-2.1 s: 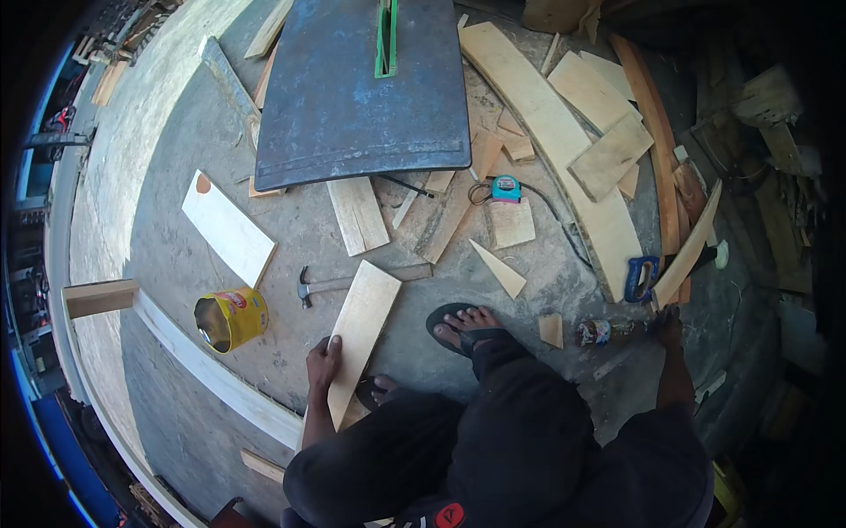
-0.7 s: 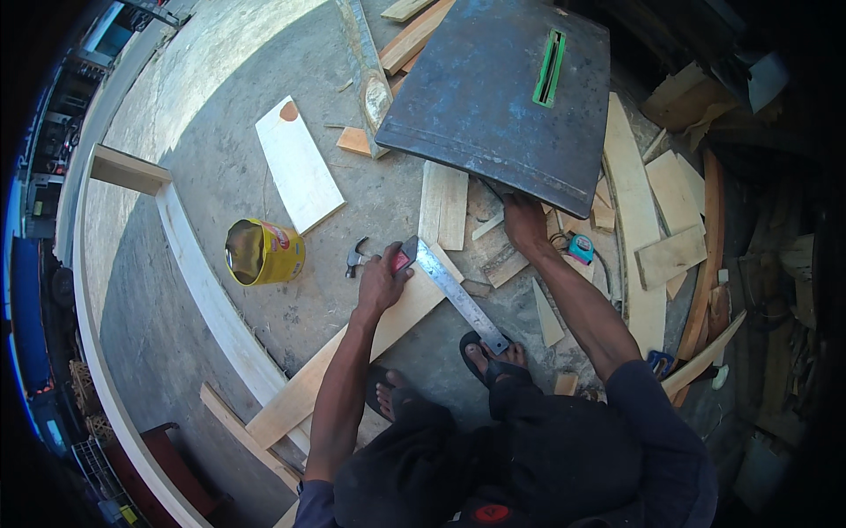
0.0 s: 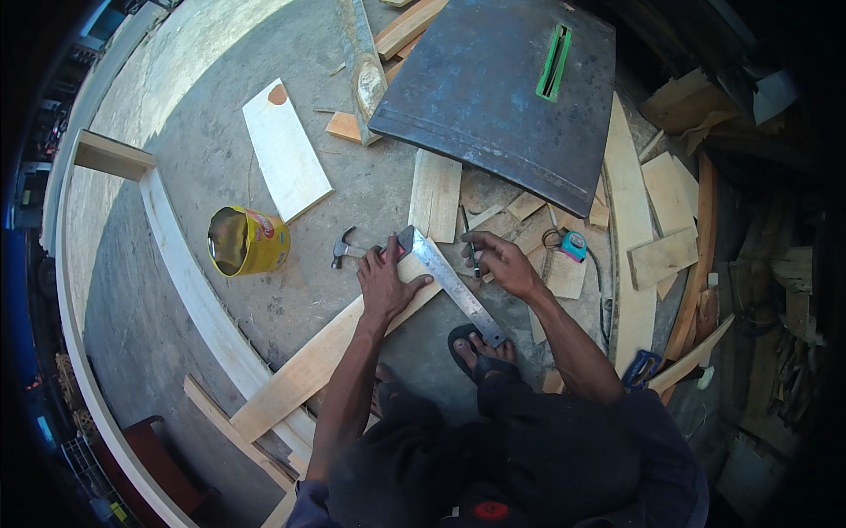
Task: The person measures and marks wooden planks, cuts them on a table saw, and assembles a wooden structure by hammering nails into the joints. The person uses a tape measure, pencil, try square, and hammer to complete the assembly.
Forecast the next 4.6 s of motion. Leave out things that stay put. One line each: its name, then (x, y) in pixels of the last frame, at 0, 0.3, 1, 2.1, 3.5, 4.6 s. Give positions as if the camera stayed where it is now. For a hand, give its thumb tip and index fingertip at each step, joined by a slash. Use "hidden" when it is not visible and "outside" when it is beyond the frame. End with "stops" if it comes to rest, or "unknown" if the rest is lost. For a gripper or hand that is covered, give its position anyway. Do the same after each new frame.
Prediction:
steel try square with red handle: (447, 280) (446, 279) (446, 280) (446, 282) (428, 291) (428, 291)
dark pencil: (472, 251) (469, 248) (548, 331) (544, 357) stops
teal and pink tape measure: (574, 246) (574, 246) (574, 246) (574, 246) (355, 517) outside
left hand: (427, 279)/(392, 236) (429, 279)/(393, 238) (427, 280)/(392, 239) (425, 279)/(390, 240) (355, 521)/(323, 518) outside
right hand: (476, 256)/(464, 240) (462, 242)/(461, 235) (543, 331)/(540, 333) (558, 331)/(552, 306) (348, 499)/(355, 498) (344, 431)/(340, 434)

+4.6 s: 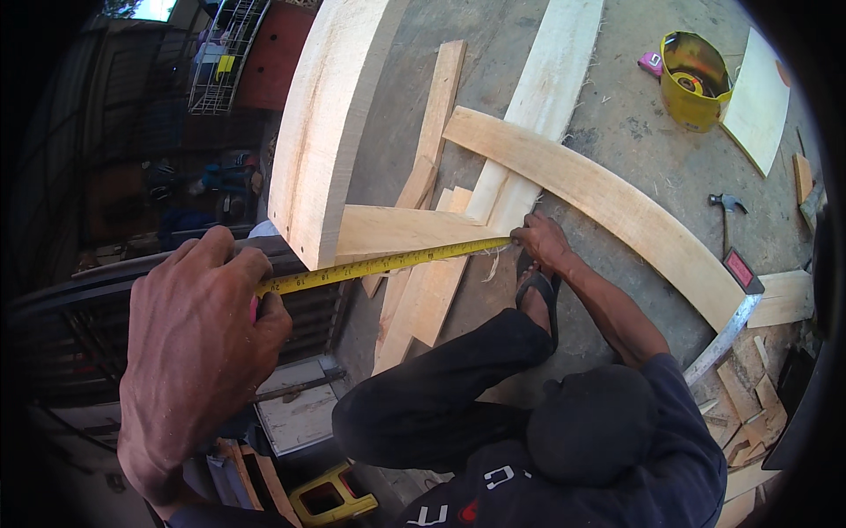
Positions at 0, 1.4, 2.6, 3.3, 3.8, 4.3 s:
long pale wooden plank: (611, 205) (611, 205) (611, 205) (635, 229) (664, 200) (705, 245)
teal and pink tape measure: (258, 304) (164, 181) (579, 156) (577, 179) (601, 120) (593, 83)
left hand: (254, 299)/(246, 282) (220, 140)/(205, 136) (589, 185)/(613, 134) (621, 204)/(598, 183) (666, 162)/(627, 124) (626, 91)/(571, 67)
right hand: (521, 241)/(515, 237) (566, 259)/(569, 249) (711, 404)/(722, 398) (747, 458)/(752, 441) (717, 438)/(722, 423) (678, 395)/(710, 382)

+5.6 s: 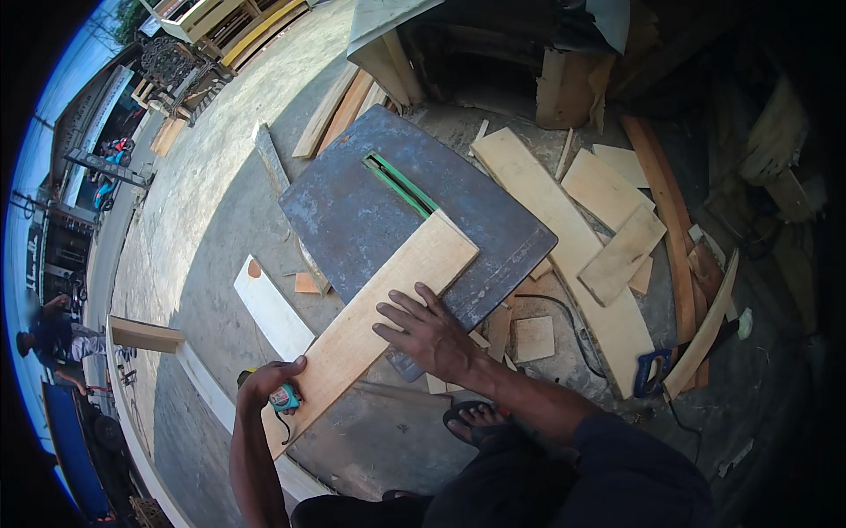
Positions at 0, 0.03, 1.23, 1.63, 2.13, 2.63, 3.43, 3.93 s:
long pale wooden plank: (364, 327) (362, 326) (354, 312) (349, 306) (345, 297) (341, 293) (345, 322) (466, 291)
teal and pink tape measure: (284, 397) (282, 397) (274, 379) (270, 371) (266, 361) (262, 354) (260, 390) (334, 393)
left hand: (305, 358)/(303, 382) (305, 358)/(303, 382) (296, 339)/(293, 365) (292, 333)/(287, 362) (287, 325)/(280, 355) (283, 318)/(278, 346) (283, 351)/(281, 375) (363, 346)/(339, 329)
right hand: (401, 341)/(382, 326) (401, 340)/(382, 325) (389, 319)/(368, 307) (381, 313)/(362, 299) (375, 304)/(355, 291) (368, 298)/(350, 282) (371, 334)/(353, 318) (545, 281)/(536, 253)

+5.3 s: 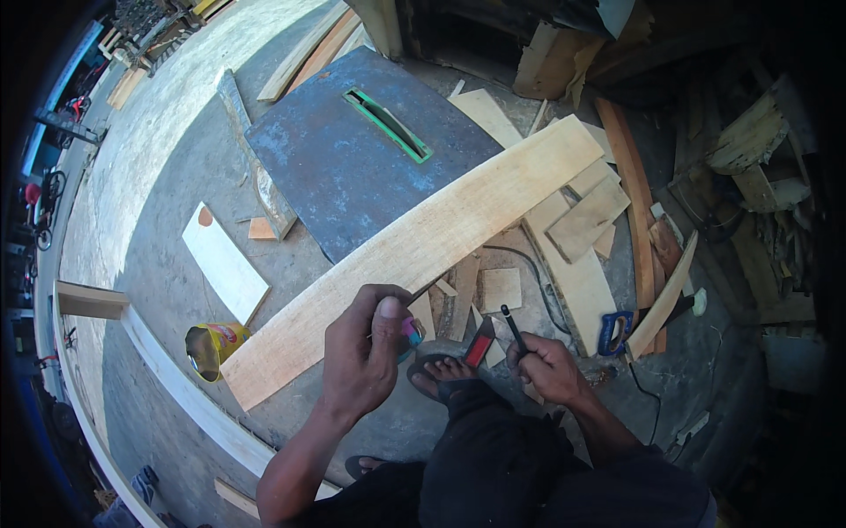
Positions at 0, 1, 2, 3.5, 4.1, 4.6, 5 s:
steel try square with red handle: (497, 333) (497, 333) (497, 333) (509, 344) (389, 302) stops
dark pencil: (514, 333) (602, 123) (418, 217) (555, 359) (421, 283) (421, 287) (449, 279)
teal and pink tape measure: (408, 335) (287, 344) (298, 342) hidden (401, 396) stops
left hand: (392, 297)/(405, 302) (312, 329)/(297, 341) (315, 327)/(301, 349) (400, 411)/(393, 382) (334, 270)/(323, 238) (340, 272)/(331, 241) (344, 271)/(333, 242)
right hand: (518, 362)/(509, 365) (591, 137)/(594, 147) (381, 256)/(405, 253) (554, 373)/(554, 361) (395, 312)/(395, 315) (396, 317)/(397, 322) (423, 293)/(429, 288)

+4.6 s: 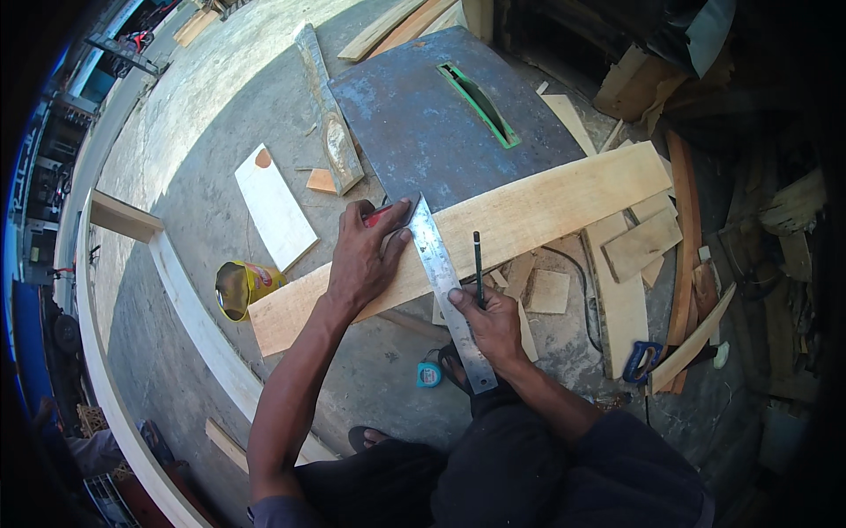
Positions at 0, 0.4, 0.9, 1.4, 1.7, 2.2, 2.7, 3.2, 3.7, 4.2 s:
long pale wooden plank: (463, 238) (463, 238) (463, 238) (463, 238) (464, 236) (489, 210) (470, 230) (494, 227) (503, 216) (498, 206)
steel try square with red handle: (444, 280) (446, 281) (448, 281) (448, 277) (627, 294) (622, 344) stops
dark pencil: (478, 269) (512, 266) (479, 252) (487, 318) (605, 373) (587, 365) (569, 357) stops
blue-grey table saw: (447, 135) (447, 135) (447, 135) (447, 135) (447, 135) (447, 135) (452, 165) stops
left hand: (405, 235)/(402, 202) (409, 235)/(404, 204) (410, 235)/(407, 206) (406, 233)/(400, 203) (367, 242)/(352, 261) (407, 201)/(389, 234) (355, 220)/(336, 226) (377, 196)/(356, 188) (355, 194)/(340, 232) (351, 185)/(336, 221)
right hand: (451, 293)/(449, 298) (488, 272)/(491, 271) (446, 237)/(446, 224) (470, 322)/(475, 321) (621, 340)/(607, 353) (612, 243)/(602, 234) (563, 267)/(554, 256) (567, 177)/(574, 184) (561, 156)/(566, 178) (554, 143)/(560, 168)

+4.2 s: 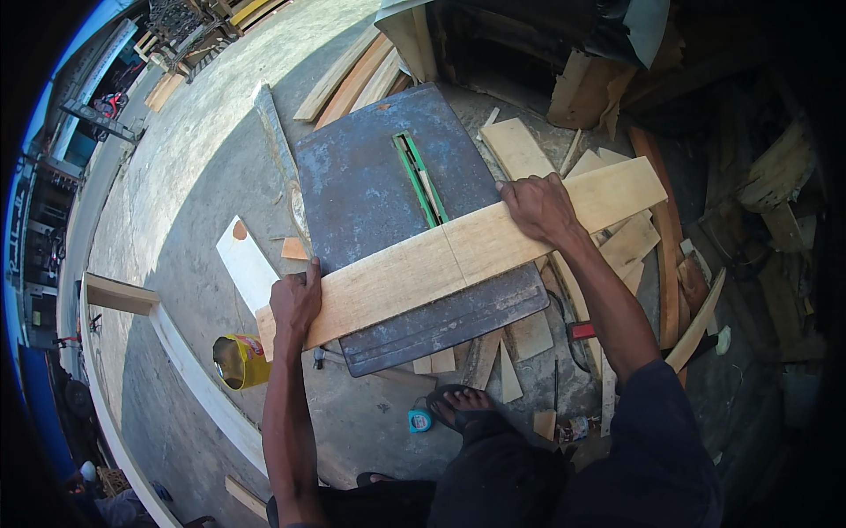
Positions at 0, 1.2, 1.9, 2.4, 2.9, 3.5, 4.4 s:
long pale wooden plank: (460, 253) (449, 232) (441, 220) (435, 208) (530, 150) (612, 305) outside
short pale plank offcut: hidden hidden hidden hidden (344, 223) (308, 279) (308, 279)
left hand: (316, 258)/(310, 292) (314, 243)/(308, 272) (312, 228)/(304, 259) (311, 219)/(303, 246) (301, 201)/(296, 226) (282, 306)/(274, 305) outside
right hand: (501, 183)/(514, 204) (495, 167)/(511, 186) (488, 155)/(507, 170) (485, 144)/(504, 163) (481, 119)/(502, 136) (587, 254)/(569, 277) (221, 491)/(251, 496)

